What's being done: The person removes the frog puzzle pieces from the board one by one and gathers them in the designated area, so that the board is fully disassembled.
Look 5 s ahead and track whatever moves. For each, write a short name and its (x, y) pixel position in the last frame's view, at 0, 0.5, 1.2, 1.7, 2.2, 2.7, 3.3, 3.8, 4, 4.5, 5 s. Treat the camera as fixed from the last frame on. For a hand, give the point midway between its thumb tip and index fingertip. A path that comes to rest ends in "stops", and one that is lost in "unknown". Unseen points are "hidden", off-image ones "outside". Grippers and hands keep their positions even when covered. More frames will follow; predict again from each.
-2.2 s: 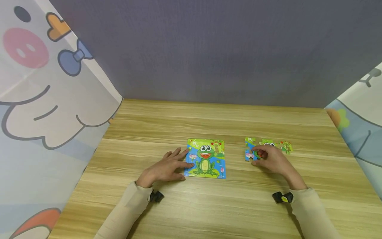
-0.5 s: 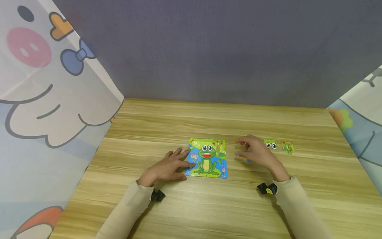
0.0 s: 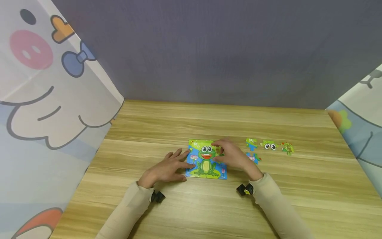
frog mouth puzzle piece: (207, 158) (207, 158) (206, 158) (206, 157) (206, 157) (207, 157) (218, 155) (235, 156) (242, 156) (262, 158) (271, 161)
right hand: (213, 154) (204, 159) (204, 161) (204, 161) (204, 160) (207, 159) (217, 157) (236, 157) (243, 158) (265, 161) (274, 164)

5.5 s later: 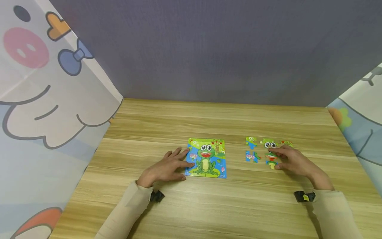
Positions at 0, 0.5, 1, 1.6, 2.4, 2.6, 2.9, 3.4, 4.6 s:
right hand: (276, 162) (277, 160) (262, 152) (228, 151) (209, 160) (208, 162) (208, 164) (209, 164) (212, 160)

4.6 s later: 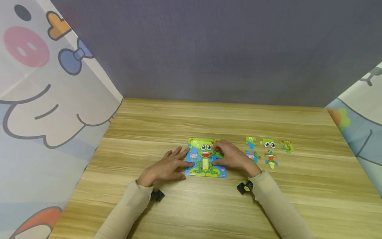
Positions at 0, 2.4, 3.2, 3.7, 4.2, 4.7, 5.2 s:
blue and green side puzzle piece: (217, 157) (289, 161) stops
right hand: (212, 160) (289, 165) (290, 165) (287, 160) (256, 155) (225, 158) (203, 164)

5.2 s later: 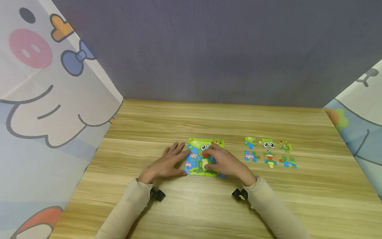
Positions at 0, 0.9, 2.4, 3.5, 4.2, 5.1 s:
blue corner puzzle piece with lily pad edge: (192, 168) (192, 168) (192, 166) (222, 164) (249, 172) (252, 172)
right hand: (203, 164) (191, 167) (191, 169) (221, 166) (248, 175) (253, 176)

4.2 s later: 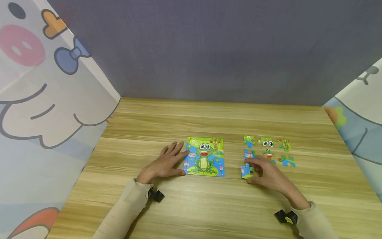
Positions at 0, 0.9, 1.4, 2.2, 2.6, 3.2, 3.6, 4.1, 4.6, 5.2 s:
right hand: (247, 175) (252, 175) (253, 175) (218, 162) (204, 165) (204, 169) stops

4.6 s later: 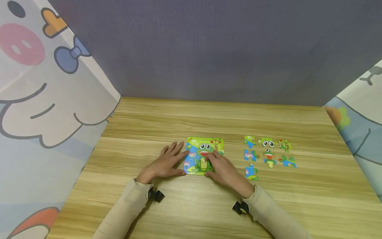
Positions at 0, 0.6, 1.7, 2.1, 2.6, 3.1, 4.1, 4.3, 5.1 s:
frog belly and legs puzzle piece: (204, 167) (204, 166) (207, 164) (220, 162) (238, 161) (255, 163) (271, 176) stops
right hand: (205, 171) (204, 172) (208, 169) (220, 167) (241, 165) (260, 168) (276, 181) stops

